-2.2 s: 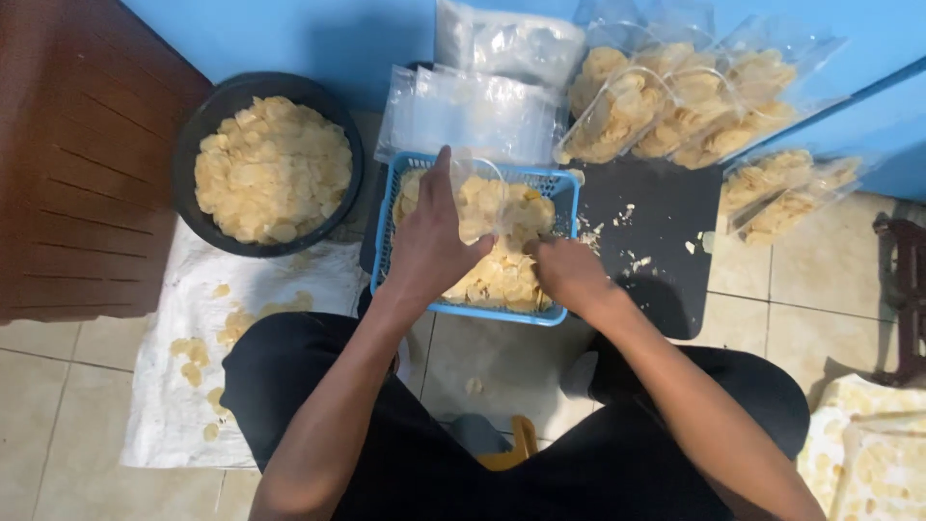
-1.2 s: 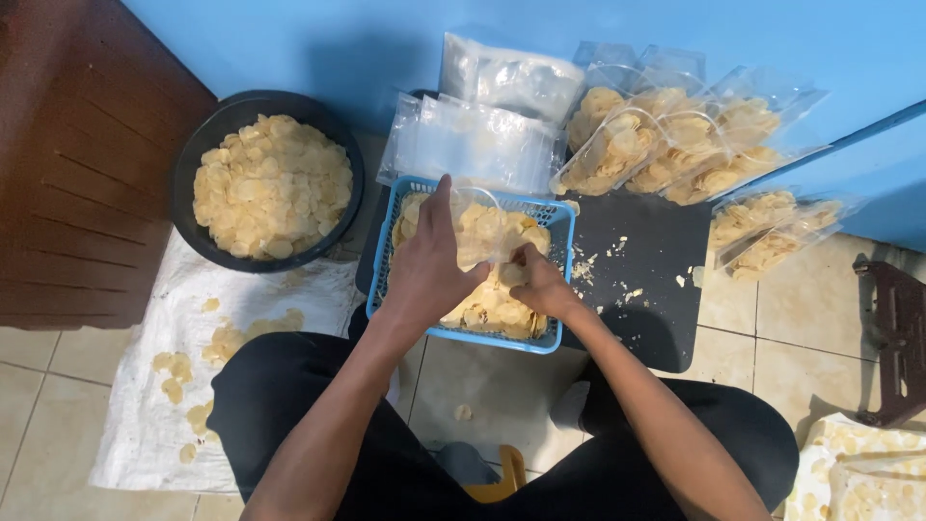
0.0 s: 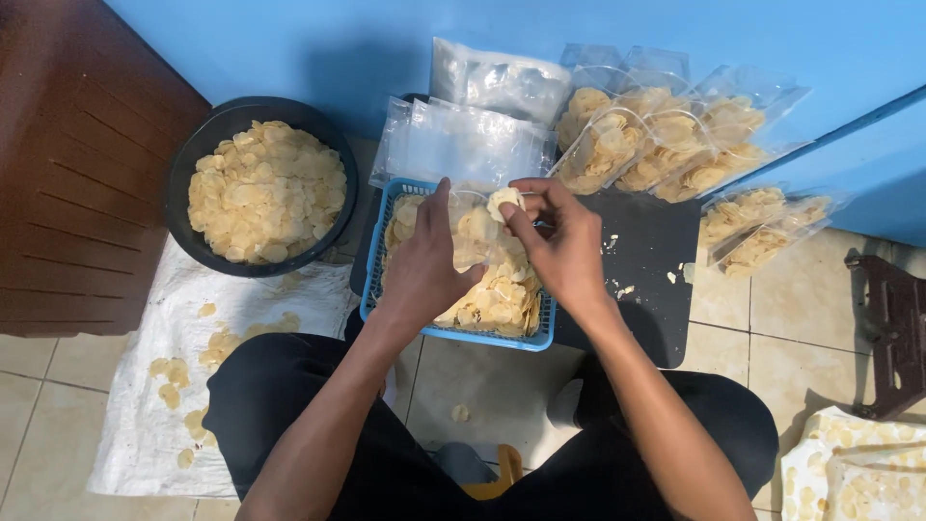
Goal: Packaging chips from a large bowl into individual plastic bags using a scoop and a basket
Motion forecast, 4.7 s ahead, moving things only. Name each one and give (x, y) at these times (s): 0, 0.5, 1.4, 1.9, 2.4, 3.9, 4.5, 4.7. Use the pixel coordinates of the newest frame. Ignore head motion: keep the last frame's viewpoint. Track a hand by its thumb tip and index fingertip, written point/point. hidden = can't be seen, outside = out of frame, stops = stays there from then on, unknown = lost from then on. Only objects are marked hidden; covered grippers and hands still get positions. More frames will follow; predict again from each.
clear plastic bag with chips: (467, 232) (464, 225) (434, 188) (440, 188) (433, 191) (457, 215) (461, 222) (470, 229)
small bunch of yellow chips: hidden hidden hidden hidden hidden (506, 229) (519, 226) (541, 179)
left hand: (480, 268)/(446, 181) (479, 253)/(427, 173) (469, 219)/(390, 161) (478, 220)/(398, 162) (466, 229)/(388, 163) (477, 246)/(418, 172) (478, 251)/(426, 174) (489, 267)/(442, 181)
right hand: (507, 209)/(516, 183) (545, 198)/(529, 186) (461, 301)/(475, 254) (438, 307)/(440, 283) (509, 251)/(490, 238) (501, 248)/(499, 232) (520, 226)/(522, 218) (546, 177)/(555, 155)

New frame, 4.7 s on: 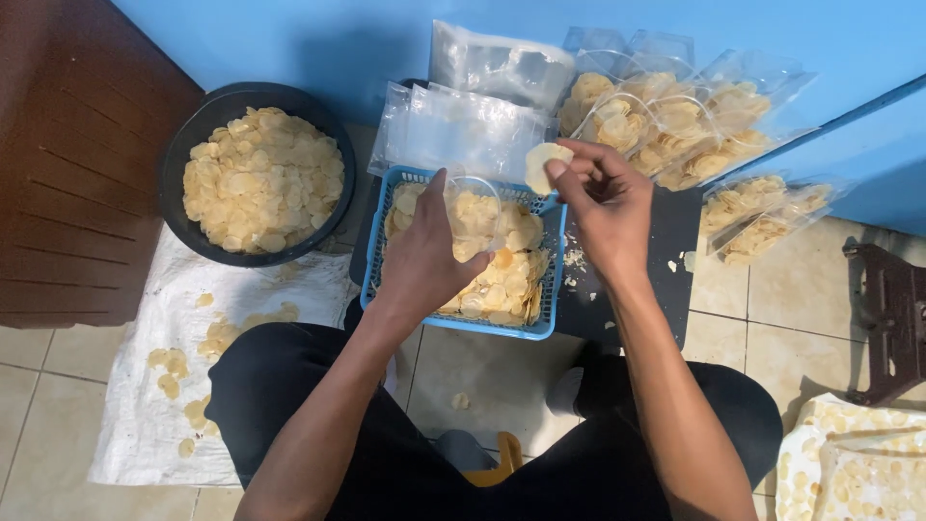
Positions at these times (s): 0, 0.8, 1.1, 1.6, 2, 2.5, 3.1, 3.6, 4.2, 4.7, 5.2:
clear plastic bag with chips: (473, 219) (472, 219) (470, 216) (472, 217) (479, 220) (472, 211) (453, 189) (453, 192) (481, 220) (446, 178) (451, 183)
small bunch of yellow chips: hidden hidden hidden hidden hidden hidden hidden (499, 231) (499, 198) hidden hidden
left hand: (492, 256)/(444, 169) (490, 253)/(442, 167) (488, 250)/(442, 167) (492, 254)/(447, 169) (494, 257)/(453, 175) (493, 244)/(441, 164) (482, 218)/(413, 150) (482, 221)/(414, 151) (498, 258)/(455, 172) (485, 224)/(418, 156) (484, 215)/(407, 156)
right hand: (551, 165)/(560, 142) (508, 265)/(504, 244) (522, 249)/(520, 238) (525, 208)/(528, 196) (516, 196)/(515, 173) (552, 182)/(537, 181) (493, 279)/(495, 274) (492, 266)/(488, 255) (511, 193)/(523, 178) (531, 216)/(532, 214) (514, 279)/(519, 258)

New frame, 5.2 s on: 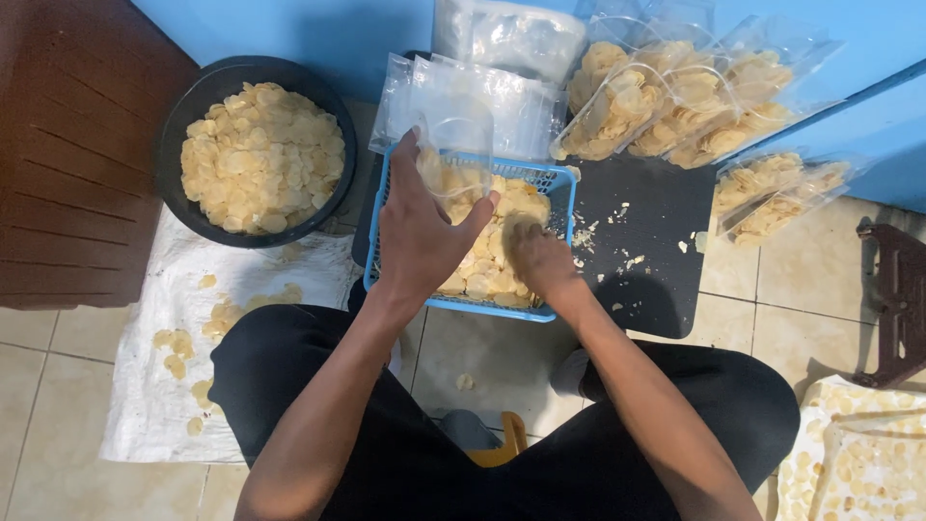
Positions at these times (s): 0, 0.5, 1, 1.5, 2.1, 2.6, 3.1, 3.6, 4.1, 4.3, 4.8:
clear plastic bag with chips: (454, 159) (453, 160) (483, 200) (490, 203) (453, 169) (450, 170) (450, 170) (483, 200) (468, 175) stops
small bunch of yellow chips: hidden (528, 219) (571, 146) (529, 181) hidden hidden hidden hidden hidden hidden hidden
small bunch of yellow chips: hidden hidden hidden hidden hidden hidden (515, 222) (532, 151) hidden hidden hidden
left hand: (489, 193)/(408, 130) (484, 195)/(406, 129) (501, 238)/(453, 154) (504, 243)/(464, 161) (484, 194)/(412, 130) (483, 196)/(407, 134) (482, 199)/(407, 134) (502, 238)/(456, 153) (493, 212)/(426, 134) (486, 201)/(415, 131) (489, 203)/(418, 133)
right hand: (518, 260)/(524, 239) (526, 230)/(524, 223) (568, 146)/(550, 137) (520, 181)/(503, 161) (550, 167)/(540, 173) (522, 245)/(514, 236) (523, 226)/(521, 227) (545, 156)/(544, 147) (525, 220)/(524, 209) (501, 260)/(510, 236) (507, 246)/(501, 229)

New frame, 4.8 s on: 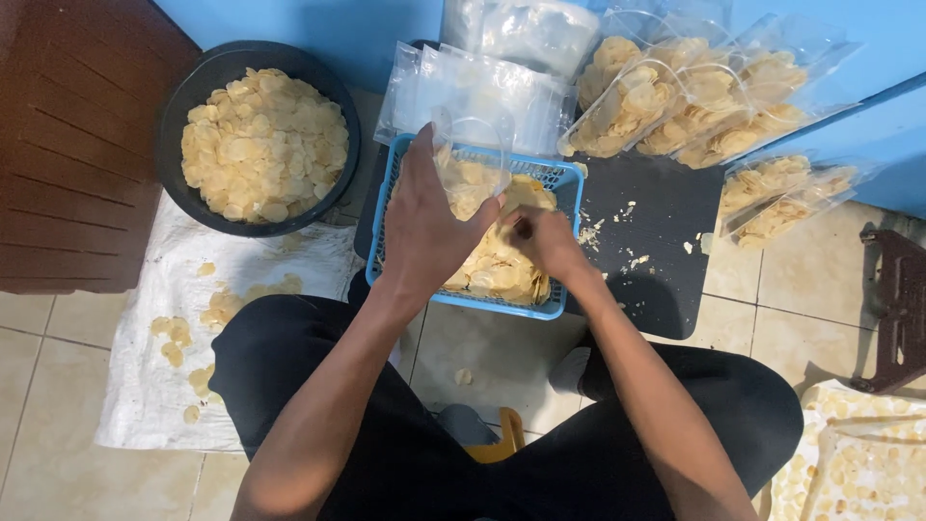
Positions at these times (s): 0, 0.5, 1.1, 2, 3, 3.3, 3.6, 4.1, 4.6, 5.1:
clear plastic bag with chips: (472, 164) (474, 173) (494, 191) (466, 159) (484, 183) (495, 191) (478, 160) (470, 161) (487, 186) (493, 192)
left hand: (499, 196)/(429, 122) (499, 205)/(435, 125) (510, 231)/(463, 136) (495, 191)/(419, 118) (506, 225)/(450, 132) (513, 234)/(466, 139) (501, 203)/(436, 121) (493, 190)/(424, 114) (505, 225)/(454, 136) (507, 234)/(464, 141)
right hand: (513, 240)/(506, 224) (526, 220)/(528, 214) (569, 149)/(555, 142) (521, 239)/(518, 220) (568, 155)/(571, 149) (537, 162)/(536, 149) (558, 177)/(551, 179) (513, 255)/(521, 249) (563, 150)/(561, 144) (574, 145)/(559, 145)

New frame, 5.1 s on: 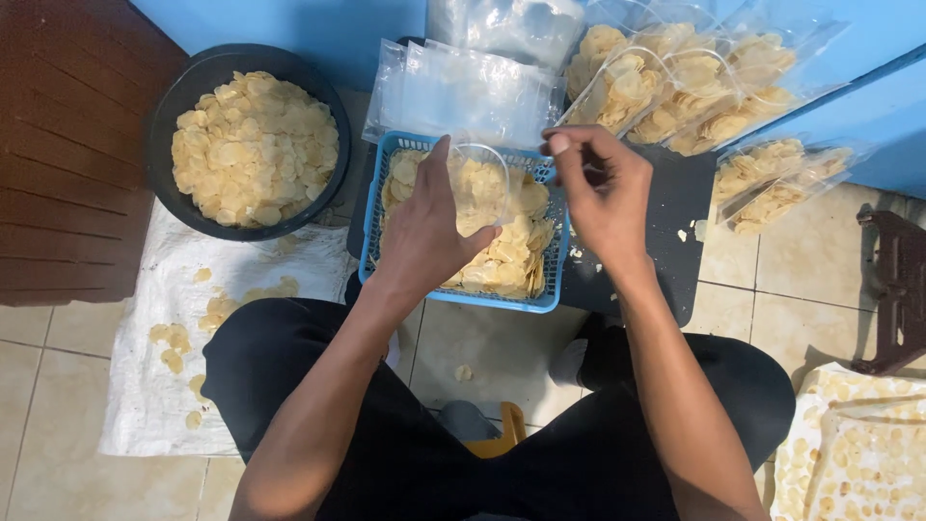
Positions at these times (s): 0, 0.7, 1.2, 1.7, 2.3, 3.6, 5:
clear plastic bag with chips: (479, 187) (465, 180) (457, 173) (456, 175) (458, 176) (474, 187) (474, 189)
left hand: (495, 229)/(448, 136) (485, 215)/(424, 126) (480, 206)/(412, 118) (481, 208)/(412, 121) (480, 209)/(417, 121) (491, 236)/(444, 138) (486, 233)/(440, 136)
right hand: (557, 137)/(542, 137) (525, 257)/(526, 256) (522, 229)/(518, 229) (509, 244)/(507, 218) (509, 235)/(503, 213) (531, 198)/(525, 196) (541, 155)/(549, 138)

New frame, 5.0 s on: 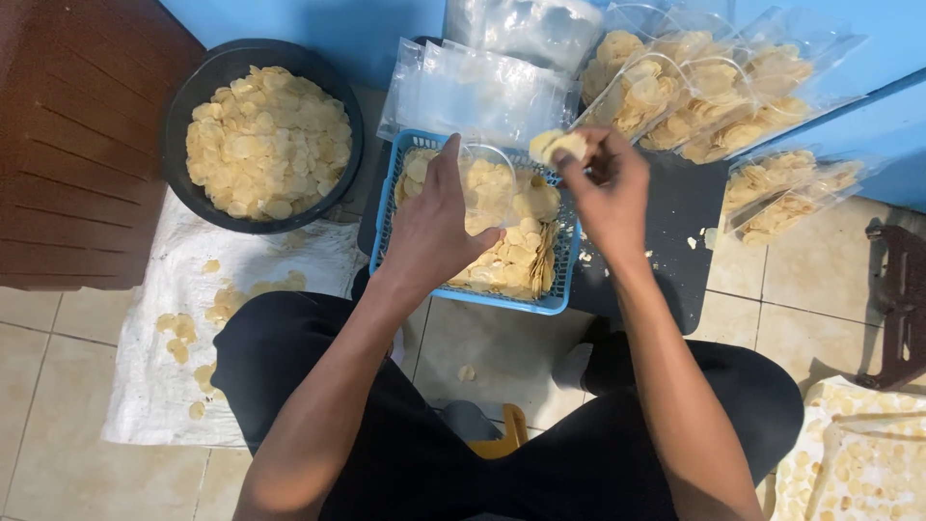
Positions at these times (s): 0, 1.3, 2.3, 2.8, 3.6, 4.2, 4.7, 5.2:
small bunch of yellow chips: hidden hidden hidden hidden hidden (518, 257) (563, 146) hidden
right hand: (555, 157)/(564, 141) (528, 245)/(527, 241) (503, 245)/(515, 239) (504, 247)/(518, 236) (509, 248)/(521, 244) (514, 267)/(514, 253) (552, 167)/(562, 158) (554, 178)/(549, 181)

